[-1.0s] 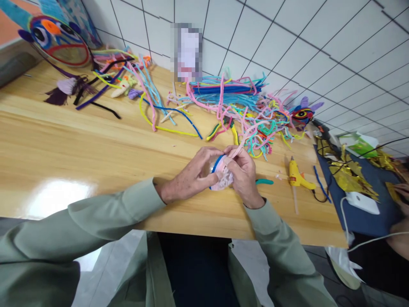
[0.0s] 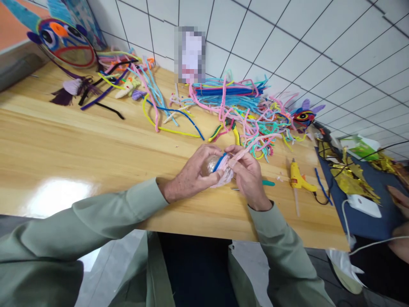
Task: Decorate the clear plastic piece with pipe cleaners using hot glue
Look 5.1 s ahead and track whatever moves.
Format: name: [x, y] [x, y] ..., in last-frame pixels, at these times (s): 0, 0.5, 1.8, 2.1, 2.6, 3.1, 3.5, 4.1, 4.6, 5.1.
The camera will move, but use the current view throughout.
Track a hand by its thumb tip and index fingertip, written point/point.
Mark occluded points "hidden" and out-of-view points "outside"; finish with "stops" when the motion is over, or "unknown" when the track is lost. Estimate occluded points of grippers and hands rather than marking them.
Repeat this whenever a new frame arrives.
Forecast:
yellow hot glue gun: [297, 178] [297, 178] [297, 178] [297, 178] [297, 178] [297, 178] [297, 178] [297, 178] [291, 174] [301, 169]
light pink pipe cleaner: [238, 157] [237, 155] [238, 155] [237, 154] [237, 154] [237, 155] [237, 155] [230, 143] [241, 149] [237, 143]
left hand: [221, 173]/[224, 158] [221, 175]/[226, 160] [223, 174]/[226, 154] [222, 171]/[222, 157] [222, 172]/[228, 156] [223, 172]/[223, 152] [222, 173]/[224, 153] [218, 164]/[215, 147] [221, 172]/[220, 151] [221, 168]/[218, 146]
right hand: [227, 160]/[228, 156] [225, 160]/[230, 159] [225, 161]/[226, 156] [225, 161]/[225, 161] [226, 162]/[226, 156] [225, 162]/[225, 156] [225, 162]/[225, 155] [234, 165]/[231, 157] [305, 188]/[300, 178] [293, 174]/[292, 168]

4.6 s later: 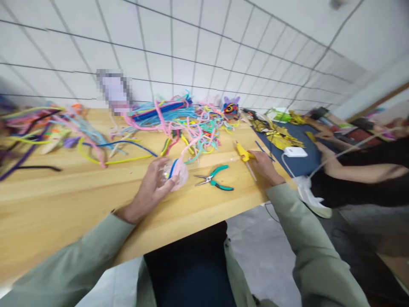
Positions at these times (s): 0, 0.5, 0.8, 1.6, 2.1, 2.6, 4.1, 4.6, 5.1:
clear plastic ball with pipe cleaner bands: [174, 174] [174, 169] stops
yellow hot glue gun: [243, 153] [242, 147] [211, 157] [203, 168] [202, 171] [203, 167] hidden [204, 170] [204, 170]
light pink pipe cleaner: [185, 151] [180, 148] [165, 137] [169, 144] [166, 142] [170, 144] stops
left hand: [176, 176]/[170, 160] [175, 173]/[167, 157] [167, 165]/[161, 153] [171, 168]/[165, 155] stops
right hand: [255, 159]/[249, 153] [238, 153]/[237, 148] [203, 166]/[203, 168] [195, 174]/[197, 175] [195, 176]/[194, 175] [196, 174]/[195, 173] unknown

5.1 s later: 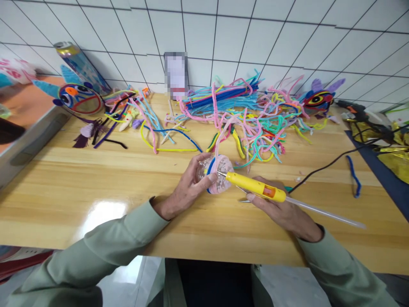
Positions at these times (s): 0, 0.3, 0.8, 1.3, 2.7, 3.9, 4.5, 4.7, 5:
yellow hot glue gun: [256, 188] [256, 188] [256, 187] [256, 186] [256, 184] [263, 184] [313, 169] [314, 170] [313, 177]
light pink pipe cleaner: [218, 144] [218, 144] [219, 144] [219, 144] [218, 144] [223, 146] [229, 149] [233, 153] [237, 157]
left hand: [216, 174]/[212, 156] [216, 174]/[212, 156] [216, 175]/[212, 155] [216, 175]/[212, 156] [215, 175]/[212, 156] [217, 176]/[213, 157] [218, 180]/[215, 158] [219, 181]/[219, 161] [220, 185]/[222, 164]
right hand: [245, 193]/[248, 197] [245, 194]/[243, 194] [245, 193]/[244, 193] [245, 194]/[243, 192] [245, 192]/[246, 195] [250, 188]/[252, 188] [317, 179]/[311, 163] [318, 174]/[312, 163] [246, 176]/[243, 167]

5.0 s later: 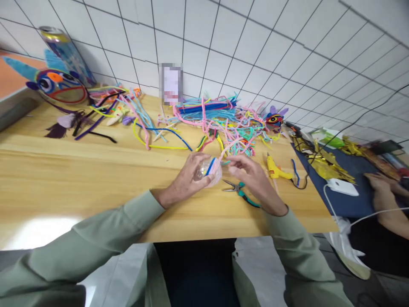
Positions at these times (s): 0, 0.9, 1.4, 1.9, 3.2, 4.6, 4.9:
light pink pipe cleaner: [224, 153] [230, 159] [227, 157] [226, 159] [225, 157] [222, 154] [221, 157]
right hand: [230, 166]/[227, 161] [217, 163]/[222, 168] [214, 162]/[220, 166] [215, 162]/[222, 167] [214, 162]/[219, 165] [213, 158]/[216, 161] [209, 161]/[213, 164]

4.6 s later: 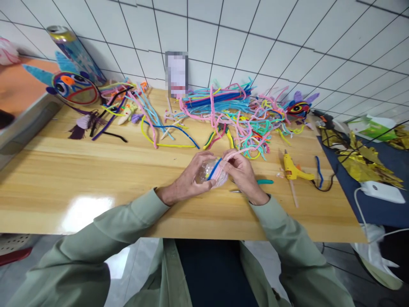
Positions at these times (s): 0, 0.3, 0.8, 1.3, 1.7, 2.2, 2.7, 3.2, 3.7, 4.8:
clear plastic ball with pipe cleaner bands: [215, 172] [212, 175] [211, 174] [211, 177] [208, 180] [209, 178] [212, 170] [211, 173] [211, 170] [213, 173]
light pink pipe cleaner: [230, 156] [228, 159] [229, 162] [229, 166] [230, 172] [230, 166] [229, 156] [229, 157] [228, 156] [228, 159]
left hand: [215, 181]/[218, 160] [216, 176]/[213, 163] [216, 179]/[217, 160] [217, 180]/[217, 165] [217, 187]/[218, 166] [214, 182]/[215, 163] [216, 171]/[215, 156] [214, 174]/[214, 158] [214, 174]/[215, 158] [214, 178]/[217, 160]
right hand: [219, 161]/[223, 162] [215, 164]/[219, 166] [216, 166]/[219, 168] [214, 169]/[217, 172] [216, 175]/[215, 177] [215, 171]/[216, 160] [219, 162]/[219, 162] [221, 160]/[219, 162] [221, 160]/[221, 161] [221, 162]/[223, 164]

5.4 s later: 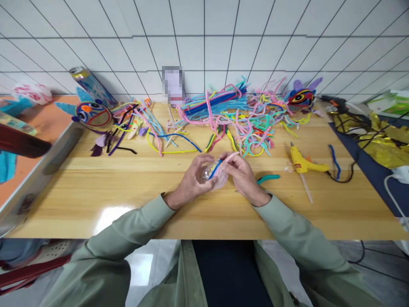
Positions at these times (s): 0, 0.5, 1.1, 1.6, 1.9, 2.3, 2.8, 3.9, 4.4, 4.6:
left hand: [216, 178]/[215, 161] [217, 175]/[216, 160] [218, 174]/[220, 158] [220, 171]/[218, 158] [218, 172]/[219, 159] [220, 170]/[220, 157] [219, 171]/[221, 157] [217, 175]/[222, 156] [216, 175]/[217, 155] [217, 175]/[217, 156]
right hand: [220, 164]/[224, 165] [219, 165]/[222, 166] [222, 162]/[225, 162] [221, 161]/[224, 162] [221, 163]/[222, 163] [220, 164]/[222, 164] [220, 164]/[223, 164] [221, 163]/[222, 162] [310, 163]/[302, 153] [311, 168]/[302, 156]

